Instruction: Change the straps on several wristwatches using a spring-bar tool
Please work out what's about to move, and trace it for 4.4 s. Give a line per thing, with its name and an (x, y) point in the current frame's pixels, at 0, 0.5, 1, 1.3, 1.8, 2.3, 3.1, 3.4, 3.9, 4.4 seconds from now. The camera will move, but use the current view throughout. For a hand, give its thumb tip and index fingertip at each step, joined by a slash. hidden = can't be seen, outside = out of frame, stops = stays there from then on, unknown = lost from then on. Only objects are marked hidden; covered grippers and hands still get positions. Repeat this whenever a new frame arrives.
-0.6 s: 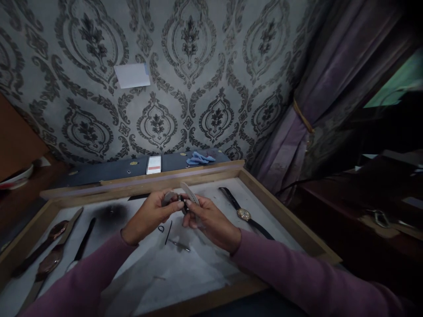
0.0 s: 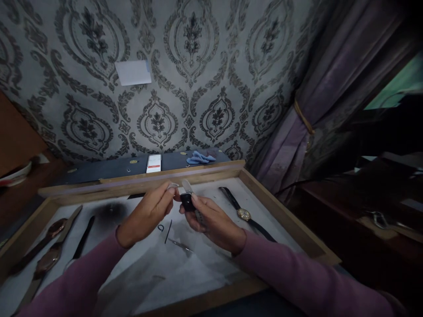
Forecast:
square smartwatch with grey band: (187, 202) (189, 198) (190, 203) (190, 204) (193, 206) (193, 207) (192, 208) (192, 209) (192, 204) (196, 204)
grey watch strap half: (173, 188) (182, 196) (182, 197) (183, 197) hidden hidden hidden hidden (182, 199) (183, 198)
left hand: (175, 189)/(177, 201) (177, 201)/(176, 209) (174, 205)/(177, 211) (167, 209)/(178, 211) (167, 211)/(178, 211) (171, 209)/(178, 209) (170, 211)/(178, 209) (170, 212)/(176, 210) (181, 204)/(180, 211) (181, 201)/(180, 212)
right hand: (190, 193)/(179, 204) (191, 198)/(187, 206) (190, 204)/(185, 201) (189, 204)/(181, 200) (190, 206)/(182, 205) (189, 208)/(183, 208) (189, 208)/(182, 206) (188, 209)/(181, 209) (191, 204)/(185, 206) (198, 195)/(187, 205)

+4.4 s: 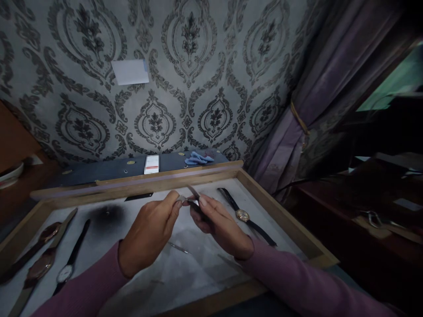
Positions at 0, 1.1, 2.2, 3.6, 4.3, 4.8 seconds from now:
square smartwatch with grey band: (194, 206) (191, 206) (196, 208) (196, 207) (198, 201) (186, 219)
grey watch strap half: (182, 200) hidden hidden (186, 205) (173, 198) (170, 232)
left hand: (180, 203)/(178, 215) (176, 209)/(179, 218) (175, 212)/(181, 220) (178, 207)/(180, 213) (173, 199)/(179, 189) (185, 208)/(188, 209)
right hand: (197, 198)/(185, 207) (191, 206)/(189, 210) (194, 207)/(190, 211) (192, 208)/(190, 211) (198, 194)/(192, 201) (182, 220)/(186, 221)

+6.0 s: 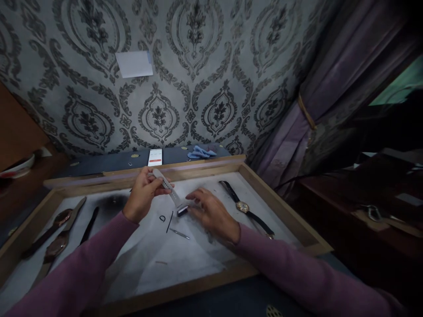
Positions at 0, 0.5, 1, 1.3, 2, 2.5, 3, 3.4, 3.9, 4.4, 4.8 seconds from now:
square smartwatch with grey band: (183, 210) (187, 209) (190, 199) (189, 197) (192, 195) (194, 197) (194, 197) (195, 199) (193, 199) stops
grey watch strap half: (165, 184) (166, 210) (167, 216) (174, 207) (179, 189) (183, 191) (185, 193) hidden hidden hidden hidden
left hand: (166, 177)/(158, 173) (161, 197)/(167, 189) (162, 219)/(171, 219) (170, 206)/(172, 212) (180, 190)/(178, 200) (183, 194)/(180, 205) (182, 197)/(179, 205) (180, 200)/(179, 208) (176, 202)/(179, 207) (174, 204)/(178, 209) (178, 204)/(178, 209)
right hand: (189, 210)/(185, 202) (187, 214)/(184, 214) (184, 204)/(188, 205) (185, 201)/(187, 205) (189, 198)/(183, 199) (192, 199)/(184, 198) (193, 200)/(185, 193) (193, 201)/(184, 194) (193, 201)/(186, 199) (192, 204)/(191, 209) (192, 205)/(193, 211)

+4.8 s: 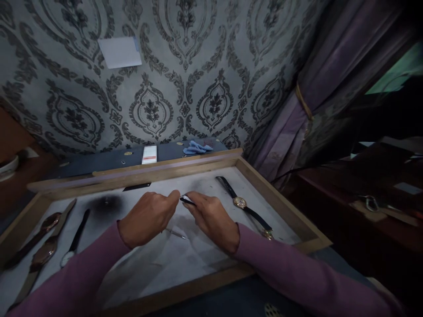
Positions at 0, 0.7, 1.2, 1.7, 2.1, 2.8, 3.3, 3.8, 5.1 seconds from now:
square smartwatch with grey band: (187, 200) (186, 198) (189, 193) (191, 206) (180, 206) (171, 213) (171, 218) (174, 216) (177, 217)
grey watch strap half: hidden (174, 197) (172, 187) (186, 190) (170, 191) (163, 189) (170, 200) (167, 210) (170, 206)
left hand: (171, 203)/(172, 208) (175, 198)/(172, 202) (172, 195)/(176, 180) (195, 207)/(193, 216) (176, 183)/(171, 188) (167, 183)/(161, 192) (175, 194)/(169, 203) (177, 205)/(176, 198) (179, 210)/(183, 201)
right hand: (185, 203)/(187, 210) (184, 201)/(188, 209) (186, 187)/(185, 186) (184, 193)/(186, 188) (187, 189)/(181, 184) (188, 185)/(191, 202) (184, 195)/(190, 212) (179, 205)/(180, 203) (184, 201)/(195, 207)

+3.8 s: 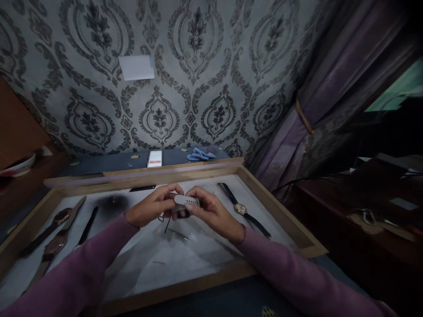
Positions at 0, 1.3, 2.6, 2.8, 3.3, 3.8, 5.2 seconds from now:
square smartwatch with grey band: (183, 212) (184, 214) (187, 221) (184, 217) (197, 197) (214, 189) (210, 189)
grey watch strap half: (176, 207) (179, 204) (187, 212) (184, 205) (191, 187) (208, 180) (203, 185)
left hand: (184, 205)/(182, 199) (185, 211)/(189, 203) (187, 218)/(187, 214) (187, 209)/(187, 208) (198, 186)/(193, 187) (212, 183)/(208, 182) (83, 224)/(76, 222)
right hand: (186, 205)/(186, 204) (190, 202)/(199, 208) (186, 209)/(199, 216) (186, 203)/(195, 207) (240, 180)/(240, 174) (264, 185)/(260, 184) (162, 216)/(162, 222)

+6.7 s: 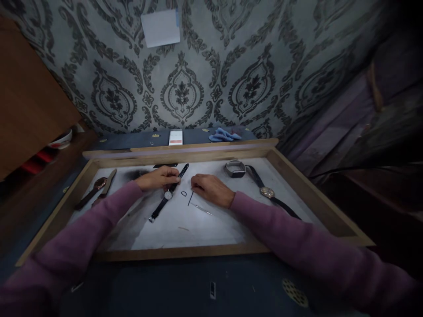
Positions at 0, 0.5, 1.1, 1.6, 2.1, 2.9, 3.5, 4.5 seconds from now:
white-dial watch with black strap: (168, 195) (176, 193) (181, 193) (185, 190) (186, 189) (183, 189) (185, 184) (186, 184)
left hand: (184, 182)/(173, 184) (177, 187)/(174, 186) (178, 195)/(178, 191) (184, 193)/(185, 188) (180, 193)/(183, 184) (181, 195)/(185, 192) (181, 191)/(179, 190) (181, 184)/(183, 193)
right hand: (194, 188)/(194, 191) (192, 198)/(191, 197) (191, 190)/(187, 190) (192, 192)/(188, 189) (192, 191)/(188, 189) (192, 190)/(188, 189) (192, 187)/(187, 187) (192, 185)/(198, 195)

